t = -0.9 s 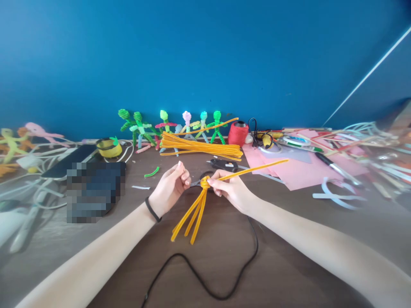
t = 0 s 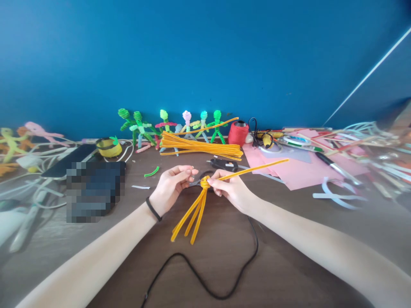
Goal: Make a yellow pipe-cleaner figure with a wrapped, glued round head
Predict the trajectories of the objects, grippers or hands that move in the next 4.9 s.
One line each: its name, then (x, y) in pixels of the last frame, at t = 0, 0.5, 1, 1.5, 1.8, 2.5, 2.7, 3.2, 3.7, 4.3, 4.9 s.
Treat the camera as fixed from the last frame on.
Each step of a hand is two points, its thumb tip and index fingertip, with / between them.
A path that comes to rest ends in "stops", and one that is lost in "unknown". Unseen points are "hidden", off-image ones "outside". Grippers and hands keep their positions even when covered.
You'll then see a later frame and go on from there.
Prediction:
left hand: (193, 172)/(192, 170) (191, 169)/(190, 171) (192, 171)/(190, 174) (194, 173)/(192, 177) (194, 172)/(192, 175) (194, 174)/(192, 178) (194, 174)/(193, 178) (197, 174)/(195, 178) (198, 175)/(195, 180) (196, 178)/(190, 181) (187, 177)/(187, 178)

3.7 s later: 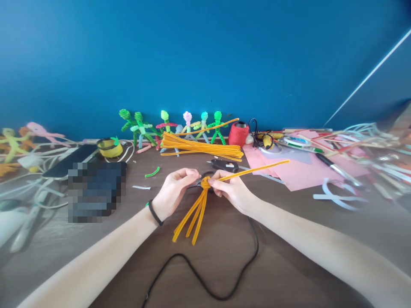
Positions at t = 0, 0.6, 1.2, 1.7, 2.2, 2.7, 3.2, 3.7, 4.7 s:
left hand: (199, 176)/(196, 181) (197, 179)/(191, 182) (188, 178)/(188, 179) (198, 178)/(200, 182) (206, 183)/(201, 187) (205, 184)/(203, 183) (203, 179)/(199, 178) stops

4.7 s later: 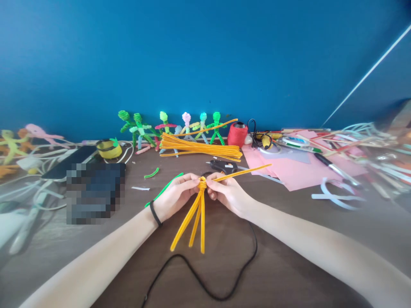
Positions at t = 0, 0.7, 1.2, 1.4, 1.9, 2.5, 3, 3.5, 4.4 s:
yellow pipe-cleaner figure: (202, 186) (202, 185) (195, 180) (194, 179) (192, 178) (185, 172) (190, 177) (193, 179) (194, 179)
black hot glue gun: (223, 167) (223, 167) (223, 167) (223, 167) (224, 170) (219, 172) stops
left hand: (200, 182)/(200, 185) (200, 182)/(203, 187) (190, 176)/(195, 177) (191, 177)/(194, 177) (187, 176)/(190, 175) (180, 171)/(182, 170) (187, 176)/(189, 175) (192, 178)/(191, 178) (192, 178)/(190, 180)
right hand: (208, 182)/(210, 185) (207, 184)/(211, 188) (215, 170)/(212, 168) (216, 171)/(216, 174) (222, 175)/(228, 169) (220, 180)/(219, 177) (226, 184)/(216, 176) (223, 181)/(225, 182) (221, 180)/(227, 182)

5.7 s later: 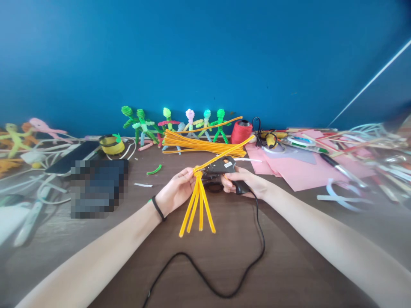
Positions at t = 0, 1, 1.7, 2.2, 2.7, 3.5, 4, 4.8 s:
yellow pipe-cleaner figure: (198, 175) (198, 175) (200, 179) (203, 179) (203, 182) (204, 184) (205, 186) (208, 185)
left hand: (196, 174)/(193, 175) (195, 175)/(195, 174) (196, 177)/(195, 177) (199, 178)/(199, 180) (199, 180)/(199, 180) (199, 183)/(201, 183) (200, 186)/(200, 187) (204, 182)/(204, 181)
right hand: (225, 177)/(232, 178) (219, 169)/(219, 167) (224, 169)/(236, 181) (213, 178)/(212, 173) (212, 179)/(216, 184) (210, 184)/(214, 187) (211, 186)/(209, 186) (213, 182)/(213, 184)

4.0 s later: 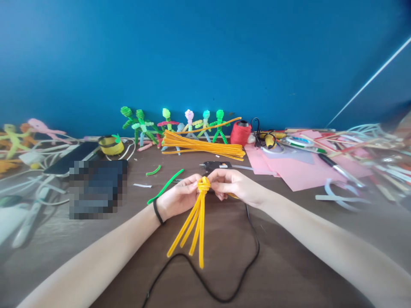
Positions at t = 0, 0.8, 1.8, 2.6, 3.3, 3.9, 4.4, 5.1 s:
yellow pipe-cleaner figure: (204, 187) (207, 185) (208, 187) (208, 188) (209, 188) (209, 189) (201, 178) (196, 173)
left hand: (199, 186)/(199, 187) (203, 183)/(203, 181) (205, 185)/(204, 186) (204, 184)/(205, 186) (206, 186)/(205, 186) (206, 186)/(206, 186) (199, 175)/(199, 177) (192, 172)/(193, 172)
right hand: (210, 186)/(208, 186) (212, 182)/(212, 185) (212, 185)/(213, 187) (212, 186)/(212, 188) (213, 186)/(213, 187) (214, 184)/(213, 188) (227, 177)/(221, 177) (222, 170)/(229, 179)

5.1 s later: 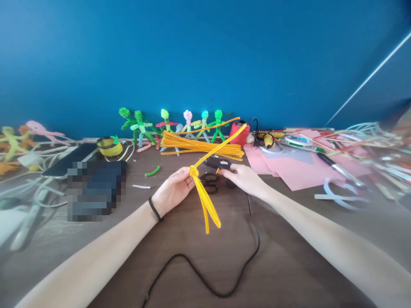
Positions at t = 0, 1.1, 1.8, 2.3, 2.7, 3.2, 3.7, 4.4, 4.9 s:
right hand: (220, 170)/(228, 179) (227, 179)/(221, 178) (225, 184)/(230, 186) (227, 184)/(221, 182) (226, 183)/(224, 183) (226, 183)/(224, 184) (226, 183)/(222, 182) (225, 183)/(229, 187) (223, 164)/(216, 171)

